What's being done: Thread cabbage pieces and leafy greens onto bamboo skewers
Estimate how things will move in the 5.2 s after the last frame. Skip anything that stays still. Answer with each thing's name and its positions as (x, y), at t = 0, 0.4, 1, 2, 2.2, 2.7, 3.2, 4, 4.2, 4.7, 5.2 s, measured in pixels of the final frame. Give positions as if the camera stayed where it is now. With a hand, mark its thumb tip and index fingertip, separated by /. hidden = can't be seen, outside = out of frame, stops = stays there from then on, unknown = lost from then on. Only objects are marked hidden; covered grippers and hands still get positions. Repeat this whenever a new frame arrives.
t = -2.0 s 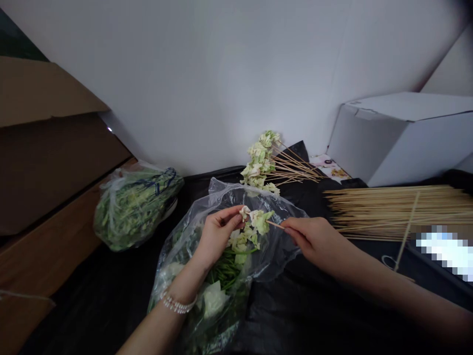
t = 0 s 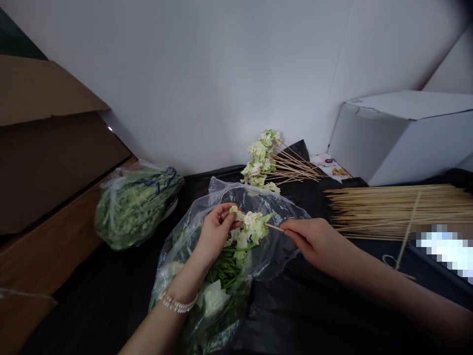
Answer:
bamboo skewer with cabbage: (264, 224) (264, 225) (263, 223) (262, 226) (261, 227) (262, 229) (261, 228) (265, 213) (266, 213) (264, 215) (263, 223)
light green cabbage piece: (236, 213) (238, 215) (239, 212) (240, 213) (241, 215) (242, 216) (245, 218) (251, 204) (251, 204) (250, 207) hidden
white cabbage piece: hidden hidden hidden hidden hidden hidden hidden hidden hidden (246, 225) (233, 210)
left hand: (241, 211)/(237, 208) (245, 214)/(240, 210) (238, 208)/(235, 209) (238, 212)/(236, 209) (239, 213)/(237, 211) (242, 216)/(239, 212) (245, 218)/(241, 215) (244, 234)/(247, 232) (241, 244)/(250, 238) (244, 221)/(241, 220) (229, 207)/(224, 205)
right hand: (286, 232)/(279, 241) (285, 231)/(279, 241) (285, 231)/(281, 241) (281, 235)/(276, 242) (281, 237)/(279, 250) (280, 238)/(280, 251) (279, 239)/(277, 248) (282, 226)/(276, 230) (282, 227)/(276, 232) (281, 228)/(277, 234) (282, 233)/(280, 240)

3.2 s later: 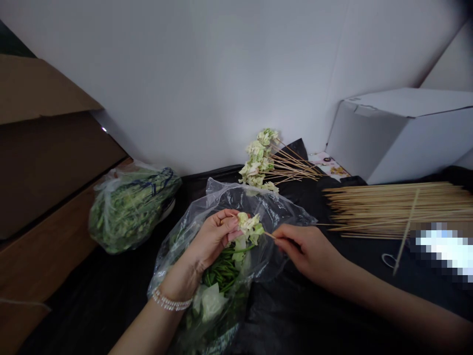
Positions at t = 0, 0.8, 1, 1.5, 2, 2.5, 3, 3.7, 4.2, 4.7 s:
bamboo skewer with cabbage: (259, 230) (264, 214) (264, 215) (262, 217) (262, 224) stops
light green cabbage piece: (243, 220) (250, 205) (249, 206) (248, 208) hidden hidden hidden hidden hidden hidden
white cabbage piece: hidden hidden hidden (244, 227) (231, 212) (231, 213) (230, 210) (235, 213) (238, 213) (243, 216)
left hand: (243, 220)/(239, 216) (243, 235)/(246, 234) (240, 246)/(249, 239) (243, 222)/(240, 221) (227, 209)/(222, 206) (232, 209)/(232, 207) (234, 212)/(232, 206) (242, 215)/(239, 205) (241, 215)/(238, 210) (245, 219)/(246, 209)
right hand: (278, 241)/(276, 250) (281, 228)/(275, 231) (281, 229)/(275, 233) (280, 229)/(276, 235) (281, 234)/(279, 241) stops

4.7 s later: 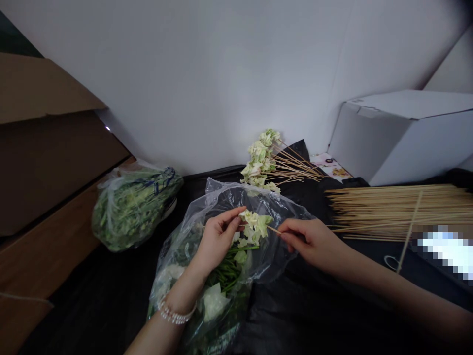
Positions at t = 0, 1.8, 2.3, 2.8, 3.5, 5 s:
bamboo skewer with cabbage: (263, 226) (268, 141) (269, 141) hidden hidden hidden
left hand: (247, 219)/(248, 209) (257, 249)/(264, 239) (256, 248)/(263, 239) stops
right hand: (282, 235)/(280, 244) (272, 150)/(275, 148) (270, 157)/(273, 152) (325, 185)/(322, 190) (353, 213)/(354, 220) (241, 213)/(235, 220)

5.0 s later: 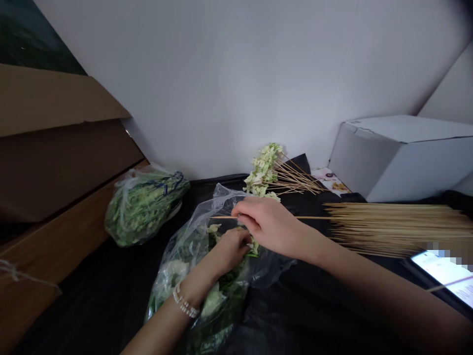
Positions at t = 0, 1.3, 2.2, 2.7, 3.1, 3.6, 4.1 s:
bamboo skewer with cabbage: (285, 217) (250, 211) (250, 214) (249, 214) (246, 215) stops
pale cabbage piece: hidden (240, 218) (235, 210) (233, 208) (232, 208) (232, 211) (231, 212)
right hand: (241, 215)/(235, 222) (258, 212)/(248, 218) (263, 215)/(256, 224) (261, 216)/(256, 225) (256, 217)/(249, 223) stops

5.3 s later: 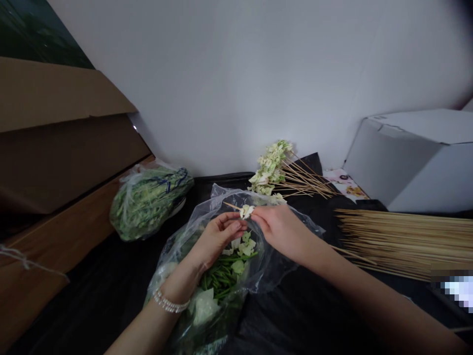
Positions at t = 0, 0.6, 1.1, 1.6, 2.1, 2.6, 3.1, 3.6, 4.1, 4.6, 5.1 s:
bamboo skewer with cabbage: (252, 213) (249, 216) (249, 216) (251, 217) (256, 216) (255, 222) (255, 222) (257, 209) (254, 212) (256, 211) (260, 220)
pale cabbage piece: (246, 211) (243, 214) (243, 214) (246, 215) (251, 215) (250, 221) (251, 221) (255, 210) (252, 211) (253, 211) (258, 220)
white cabbage piece: hidden hidden hidden hidden (235, 218) (227, 211) (235, 214) (247, 207) (244, 209) (244, 208) (248, 220)
left hand: (243, 224)/(242, 219) (244, 243)/(249, 246) (238, 238)/(240, 245) (235, 243)/(244, 239) (239, 220)/(232, 217) (231, 213)/(227, 212) (241, 219)/(236, 216) (248, 236)/(248, 231) (251, 255)/(253, 252) (248, 231)/(246, 229) (241, 223)/(236, 218)
right hand: (254, 218)/(251, 225) (253, 219)/(255, 229) (253, 220)/(254, 230) (256, 220)/(256, 230) (262, 220)/(268, 231) (261, 225)/(265, 234) (261, 226)/(261, 230) (266, 216)/(268, 223) (265, 217)/(267, 226) (264, 216)/(267, 226) (271, 223)/(281, 235)

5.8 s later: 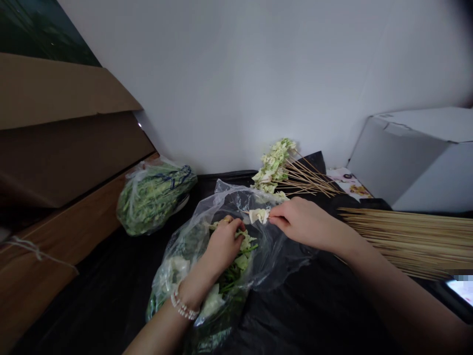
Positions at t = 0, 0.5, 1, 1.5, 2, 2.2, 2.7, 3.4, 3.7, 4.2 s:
small white cabbage piece: hidden (250, 233) (237, 212) (239, 223) hidden hidden hidden hidden hidden hidden
light green cabbage piece: hidden hidden hidden hidden hidden hidden (247, 229) (237, 211) stops
left hand: (242, 237)/(246, 233) (247, 237)/(245, 238) (246, 218)/(236, 218) (244, 220)/(242, 219) (243, 239)/(247, 242) (240, 244)/(247, 234) (248, 232)/(247, 231) (242, 215)/(238, 213) stops
right hand: (277, 218)/(284, 230) (275, 218)/(283, 229) (276, 219)/(284, 230) (277, 218)/(286, 228) (275, 219)/(282, 231) (274, 220)/(282, 231) (276, 217)/(285, 228) (271, 223)/(281, 234) (271, 222)/(280, 234) (269, 222)/(274, 234)

